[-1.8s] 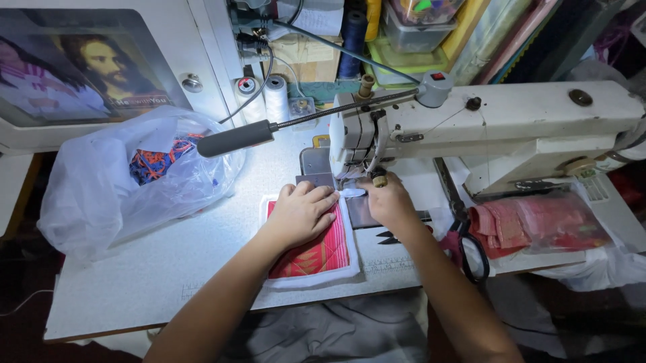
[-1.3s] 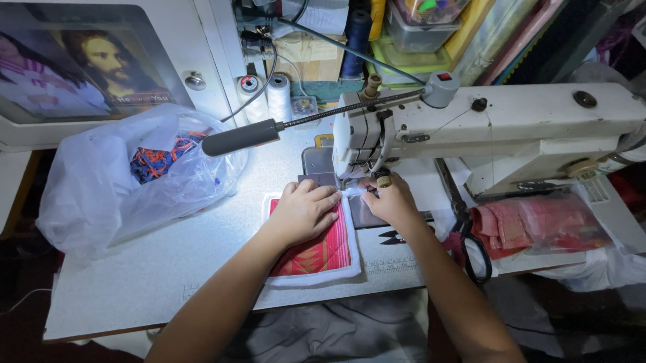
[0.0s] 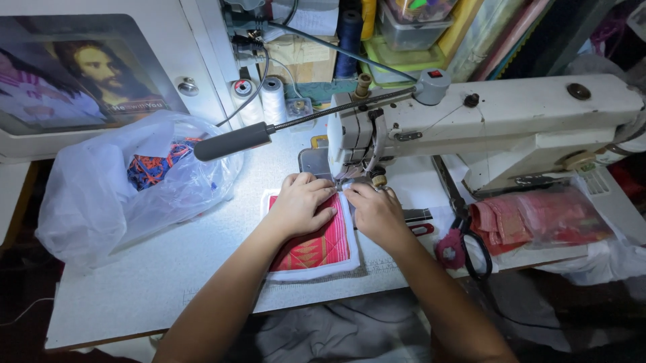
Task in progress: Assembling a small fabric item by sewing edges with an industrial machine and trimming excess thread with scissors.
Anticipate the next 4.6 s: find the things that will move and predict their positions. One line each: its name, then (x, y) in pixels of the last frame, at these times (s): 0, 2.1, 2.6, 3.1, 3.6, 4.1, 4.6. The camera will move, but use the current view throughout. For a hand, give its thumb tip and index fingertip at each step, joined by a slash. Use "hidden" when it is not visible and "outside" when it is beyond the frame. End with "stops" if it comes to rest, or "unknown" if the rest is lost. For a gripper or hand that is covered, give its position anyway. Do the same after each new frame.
right hand: (361, 204)/(344, 192) (632, 186)/(630, 181) unknown

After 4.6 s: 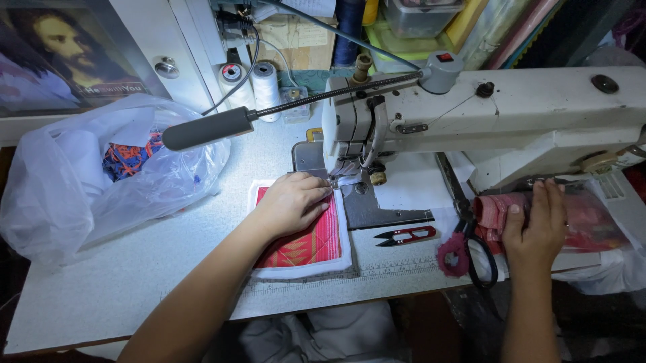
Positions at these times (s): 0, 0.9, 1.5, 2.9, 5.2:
red quilted pot holder with white binding and back: (300, 229) (297, 231) (297, 235) (300, 226) (284, 262)
left hand: (327, 205)/(330, 192) (325, 209)/(328, 198) (326, 213)/(330, 202) (324, 201)/(327, 189) (318, 264)/(325, 203)
right hand: (518, 206)/(539, 184) (525, 206)/(522, 197) (528, 207)/(530, 193) (524, 205)/(521, 197) (613, 158)/(604, 156)

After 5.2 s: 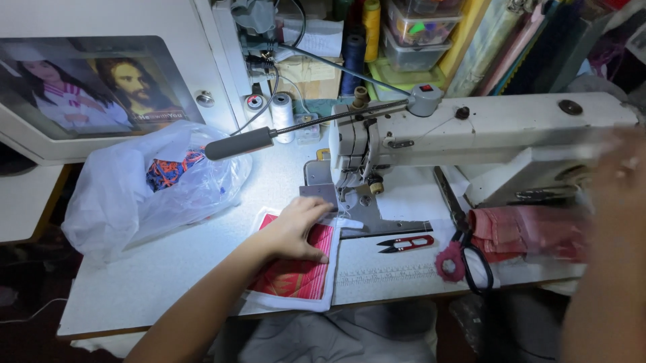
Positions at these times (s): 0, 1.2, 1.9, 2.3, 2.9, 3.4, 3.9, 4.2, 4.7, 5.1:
small red thread snips: (406, 244) hidden (356, 217) (370, 212) (360, 211) (371, 217) (359, 225) (365, 225) (373, 228) (416, 244)
left hand: (326, 261)/(332, 208) (331, 250)/(339, 202) (327, 230)/(327, 230) (327, 231)/(328, 224) (337, 237)/(340, 224) (334, 234)/(346, 212) (333, 236)/(346, 208) (333, 236)/(346, 206) (325, 209)/(326, 198) (204, 157)/(206, 157)
right hand: (576, 163)/(570, 162) (350, 217)/(357, 226) (351, 221)/(357, 211) (361, 211)/(357, 209) (347, 211)/(351, 215) (360, 228)/(367, 221) (355, 231)/(362, 229) (354, 229)/(362, 231) (365, 233)/(374, 227) (402, 246)/(416, 241)

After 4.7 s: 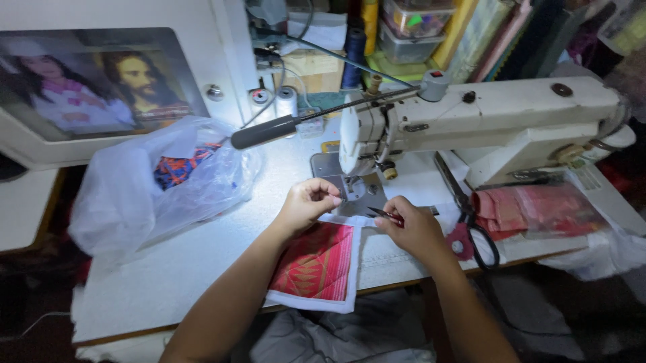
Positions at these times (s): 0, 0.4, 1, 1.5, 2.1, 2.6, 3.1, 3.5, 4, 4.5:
red quilted pot holder with white binding and back: (315, 262) (311, 256) (321, 262) (309, 256) (311, 255) (308, 253) (332, 280) (362, 304) (372, 303) (354, 291)
small red thread snips: (388, 217) (429, 229) (416, 220) (380, 234) (372, 226) (400, 214) (417, 221) stops
left hand: (339, 201)/(339, 191) (218, 155)/(219, 155) (332, 234)/(325, 208) (355, 238)/(345, 222) (355, 237)/(345, 222) (341, 218)/(333, 214) (327, 235)/(322, 228) (361, 272)/(362, 271) (371, 293)/(366, 281) (329, 317)/(351, 316)
right hand: (380, 222)/(388, 216) (416, 233)/(427, 228) (420, 223)/(423, 219) (376, 239)/(380, 237) (366, 234)/(377, 237) (395, 220)/(404, 211) (369, 257)/(364, 249) (368, 272)/(366, 245) (375, 240)/(373, 252) (395, 285)/(385, 276)

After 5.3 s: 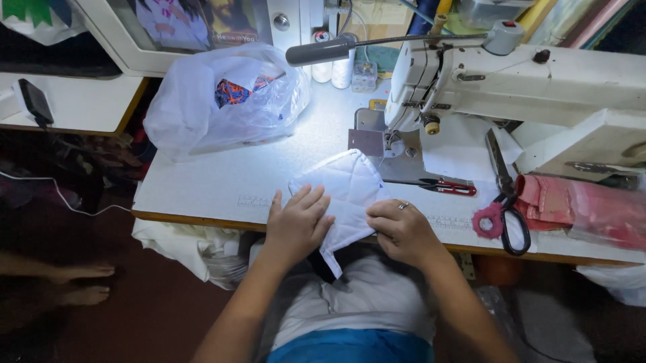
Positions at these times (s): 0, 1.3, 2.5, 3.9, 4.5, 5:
red quilted pot holder with white binding and back: (339, 202) (342, 185) (351, 180) stops
small red thread snips: (448, 187) (448, 187) (448, 187) (403, 216) stops
left hand: (333, 217)/(328, 198) (334, 153)/(330, 125) (328, 151)/(325, 129) (356, 174)/(361, 169) (353, 169)/(357, 160) (353, 169)/(358, 159)
right hand: (380, 229)/(372, 227) (350, 149)/(349, 153) (378, 207)/(374, 207) (400, 228)/(397, 211) (397, 227)/(393, 215) (397, 229)/(398, 209)

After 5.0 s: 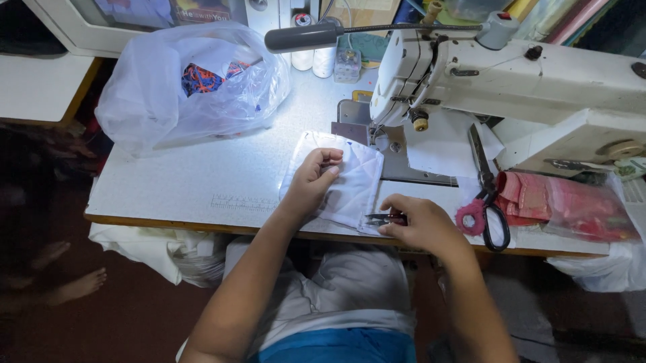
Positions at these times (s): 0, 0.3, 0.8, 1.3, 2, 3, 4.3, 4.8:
small red thread snips: (388, 217) (382, 219) (388, 215) (399, 209) (395, 210) (390, 212) (381, 200) (386, 218)
left hand: (338, 169)/(343, 159) (339, 170)/(343, 159) (338, 170)/(343, 160) (346, 179)/(348, 172) (361, 211)/(356, 211) (351, 195)/(349, 200) (344, 234)/(335, 200) (353, 241)/(357, 217)
right hand: (383, 232)/(383, 211) (377, 232)/(379, 216) (383, 229)/(385, 211) (388, 222)/(392, 206) (386, 220)/(385, 203) (379, 218)/(379, 212) (373, 206)/(365, 191) (381, 226)/(379, 213)

